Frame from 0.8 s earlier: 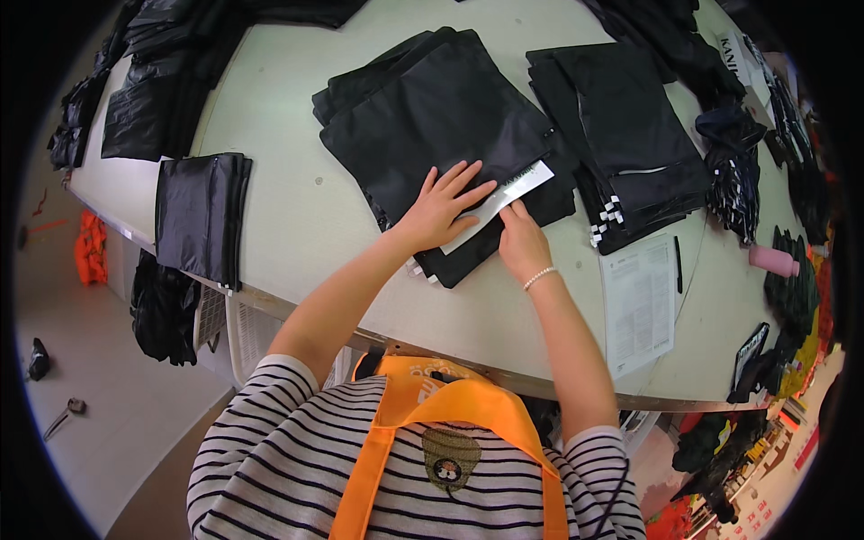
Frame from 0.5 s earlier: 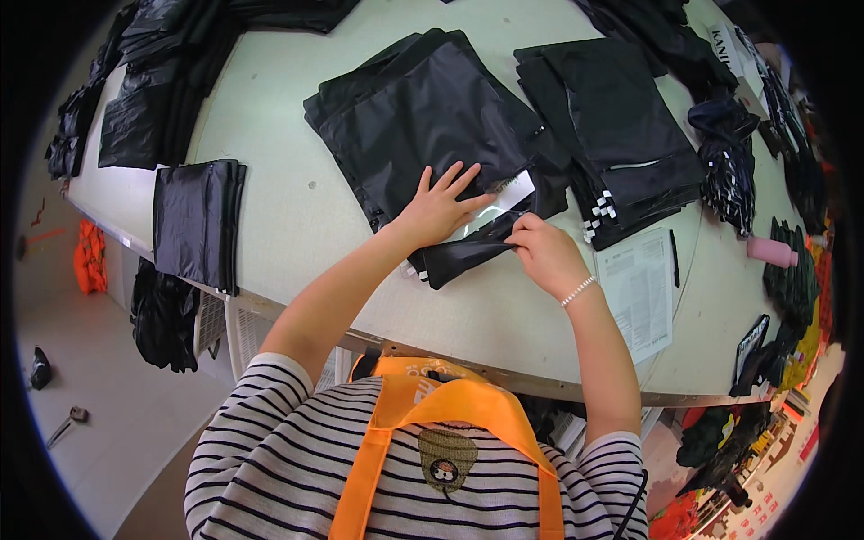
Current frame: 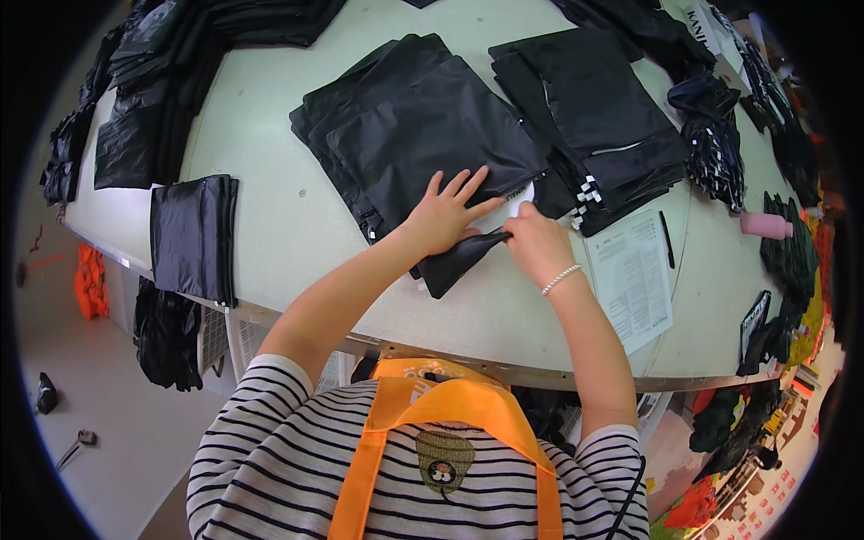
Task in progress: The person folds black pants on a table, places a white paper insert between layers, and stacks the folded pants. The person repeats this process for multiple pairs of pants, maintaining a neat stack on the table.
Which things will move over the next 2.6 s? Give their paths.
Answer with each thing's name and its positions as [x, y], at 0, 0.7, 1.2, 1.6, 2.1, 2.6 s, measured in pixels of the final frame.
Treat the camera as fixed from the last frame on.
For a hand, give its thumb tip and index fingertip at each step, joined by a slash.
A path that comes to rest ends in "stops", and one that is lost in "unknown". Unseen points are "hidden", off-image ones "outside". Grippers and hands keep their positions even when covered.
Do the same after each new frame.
black pants piece with zipper: [429, 155] [438, 164] [439, 168] [483, 166] [604, 123] [604, 119]
left hand: [481, 232]/[504, 202] [484, 216]/[504, 190] [484, 244]/[496, 191] [423, 177]/[413, 138] [462, 211]/[451, 166] [436, 238]/[442, 208]
right hand: [511, 239]/[513, 236] [525, 223]/[508, 231] [505, 235]/[500, 240] [560, 212]/[566, 209] [662, 186]/[666, 190] [636, 342]/[631, 355]

